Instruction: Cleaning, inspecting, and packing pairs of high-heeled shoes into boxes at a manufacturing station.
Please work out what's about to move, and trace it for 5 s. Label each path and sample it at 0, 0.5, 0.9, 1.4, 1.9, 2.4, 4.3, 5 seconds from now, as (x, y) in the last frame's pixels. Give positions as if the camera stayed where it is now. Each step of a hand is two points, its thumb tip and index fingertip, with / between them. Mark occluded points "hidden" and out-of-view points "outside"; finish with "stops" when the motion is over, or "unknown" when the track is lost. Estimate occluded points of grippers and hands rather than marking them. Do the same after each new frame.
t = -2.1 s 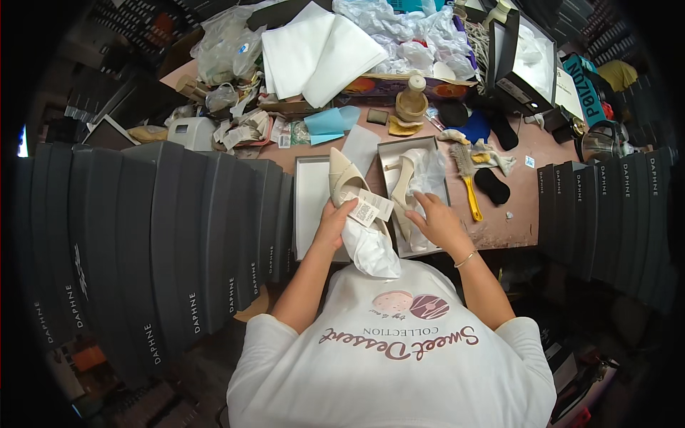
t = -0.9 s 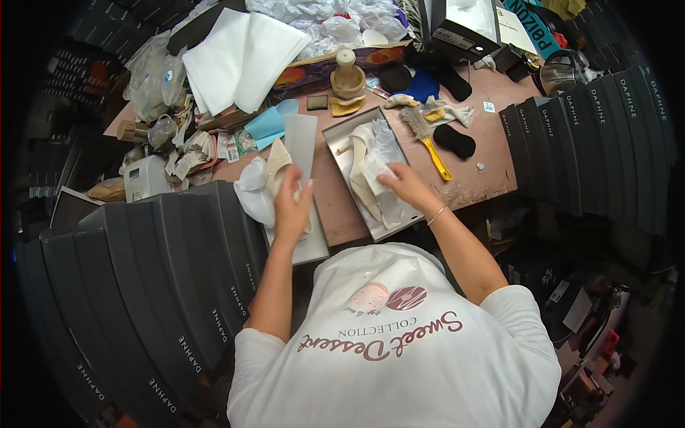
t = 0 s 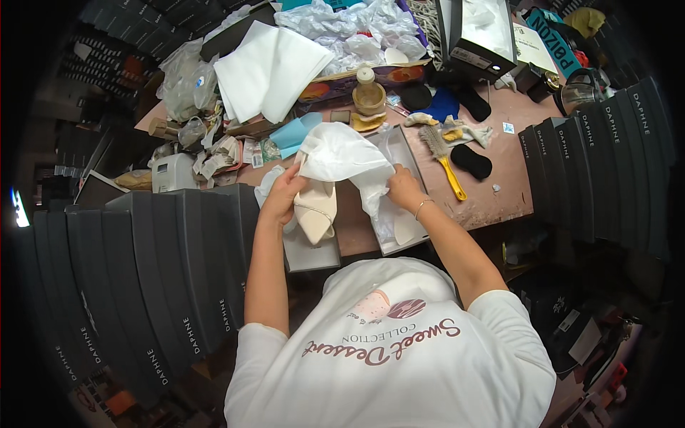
cream high-heeled shoe: (317, 203) (331, 185) (309, 187) stops
white shoe dust bag: (345, 156) (333, 145) (289, 116) (311, 233) (296, 251) stops
white paper tags: (394, 190) (359, 191) stops
white tissue paper: (397, 160) (397, 160) (394, 169) (390, 170) (320, 200) (311, 209) (363, 197) (344, 210)
left hand: (308, 175)/(307, 159) (318, 173)/(321, 168) (234, 141)/(235, 129) (303, 258)/(301, 253) (300, 187)/(309, 182) (294, 185)/(294, 175) (335, 208)/(349, 211) (314, 212)/(325, 202)
right hand: (392, 184)/(392, 177) (385, 225)/(386, 214) (408, 187)/(401, 191) (399, 197)/(390, 179) (370, 228)/(363, 217) (397, 185)/(400, 169) (371, 193)/(369, 191) (369, 184)/(336, 190)

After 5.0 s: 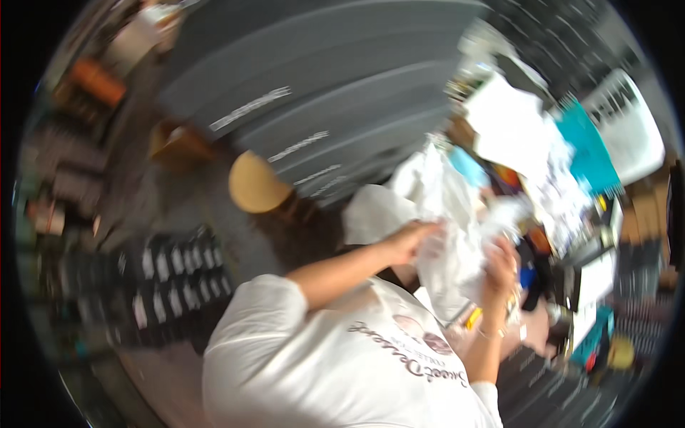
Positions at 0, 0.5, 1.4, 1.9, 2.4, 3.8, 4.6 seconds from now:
white tissue paper: (455, 251) (436, 214) (466, 252) (446, 242) (455, 251) (432, 262) (448, 263)
left hand: (438, 225)/(445, 229) (432, 185)/(436, 205) (459, 222)/(476, 215) (402, 244)/(411, 237) (461, 259)/(467, 250) (417, 252)/(426, 253) (444, 254)/(453, 256)
right hand: (489, 265)/(487, 246) (454, 258)/(454, 249) (476, 255)/(488, 212) (482, 249)/(483, 242) (479, 256)/(486, 243) (441, 278)/(460, 252) (443, 265)/(451, 249)

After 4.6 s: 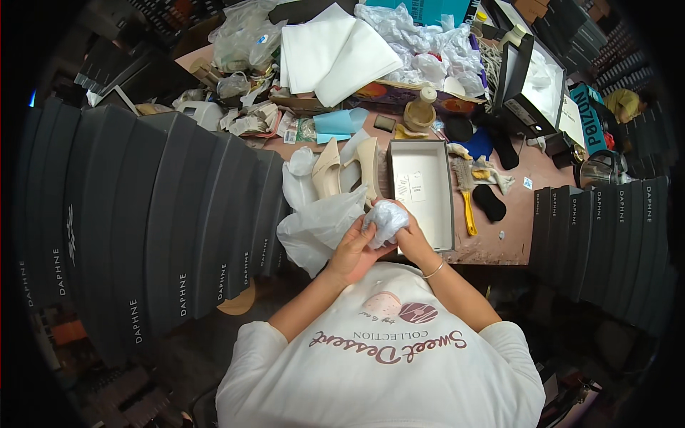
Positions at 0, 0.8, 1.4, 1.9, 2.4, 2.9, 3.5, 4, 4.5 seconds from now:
cream high-heeled shoe: (367, 169) (367, 169) (367, 169) (368, 180) (389, 199) (390, 210) (388, 212) (393, 212) (387, 211)
white tissue paper: (385, 221) (384, 247) (366, 200) hidden hidden hidden hidden hidden hidden
white cardboard toe insert: hidden (431, 231) (411, 239) (418, 219) (419, 194) (393, 224) (383, 211) (394, 205) (387, 205)
left hand: (370, 223)/(382, 213) (375, 251)/(371, 223) (372, 190)/(373, 186) (363, 176)/(348, 176) (380, 186)/(372, 183) (383, 192)/(371, 197) (377, 193)/(371, 197) (380, 192)/(374, 197) (373, 192)/(368, 199)
right hand: (386, 225)/(379, 206) (383, 258)/(384, 226) (419, 244)/(413, 226) (422, 215)/(420, 212) (431, 185)/(432, 160) (396, 214)/(405, 207) (392, 196)/(394, 176) (398, 196)/(397, 190) (388, 188)/(388, 178)

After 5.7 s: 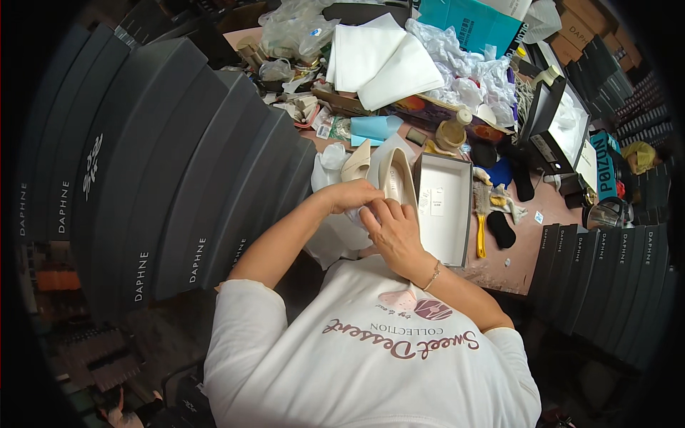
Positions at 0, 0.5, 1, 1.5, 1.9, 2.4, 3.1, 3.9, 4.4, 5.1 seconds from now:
cream high-heeled shoe: (356, 164) (356, 164) (356, 164) (356, 164) (356, 164) (356, 164) (356, 164) (351, 183) (350, 183) (389, 204)
cream high-heeled shoe: (397, 193) (397, 201) (425, 215) (412, 209) (422, 211) (432, 224) (423, 214) (439, 204) stops
white shoe dust bag: (335, 239) (335, 239) (335, 239) (335, 239) (335, 239) (335, 239) (335, 239) (318, 219) (324, 221) (361, 206)
white tissue paper: hidden (393, 219) (420, 241) (408, 232) (414, 231) (419, 247) (430, 237) (439, 229) stops
white cardboard toe insert: hidden hidden hidden hidden (487, 114) (487, 114) (487, 114) (487, 114) (481, 118) (384, 195)
left hand: (382, 198)/(383, 210) (386, 198)/(388, 203) (420, 202)/(428, 195) (402, 191)/(413, 191) (411, 190)/(418, 196) (424, 196)/(430, 208) (409, 190)/(424, 201) (335, 203)/(323, 197) (338, 200)/(334, 197) (381, 225)/(377, 216)
right hand: (374, 239)/(365, 213) (396, 237)/(405, 222) (428, 238)/(421, 227) (418, 237)/(417, 219) (415, 240)/(418, 215) (426, 259)/(427, 249) (402, 265)/(407, 248) (500, 123)/(502, 118) (491, 123)/(493, 122) (393, 195)/(399, 186)

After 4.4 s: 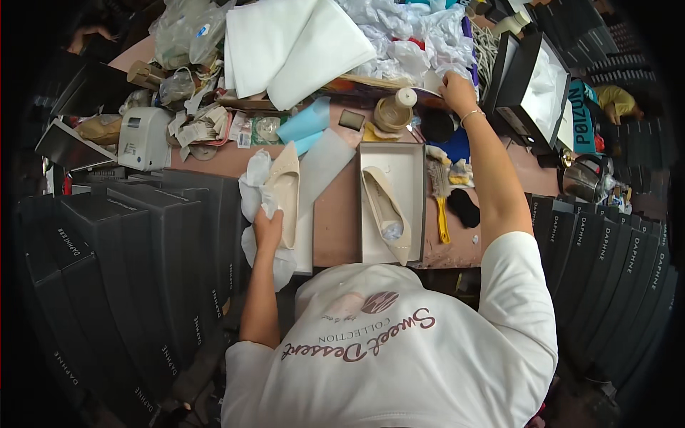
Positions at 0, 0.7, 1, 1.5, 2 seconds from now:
cream high-heeled shoe: (285, 195) (327, 227) (325, 228) (320, 225) (287, 195)
white shoe dust bag: (270, 238) (298, 233) (297, 229) (292, 226) (274, 225)
white cardboard toe insert: (433, 82) (321, 215) (320, 209) hidden hidden
left hand: (280, 210)/(275, 205) (326, 241)/(321, 228) (324, 240)/(320, 228) (307, 235)/(307, 228) (274, 209)/(266, 196)
right hand: (446, 86)/(448, 85) (331, 212)/(336, 200) (324, 201)/(331, 195) (319, 206)/(322, 199) (451, 37)/(457, 21)

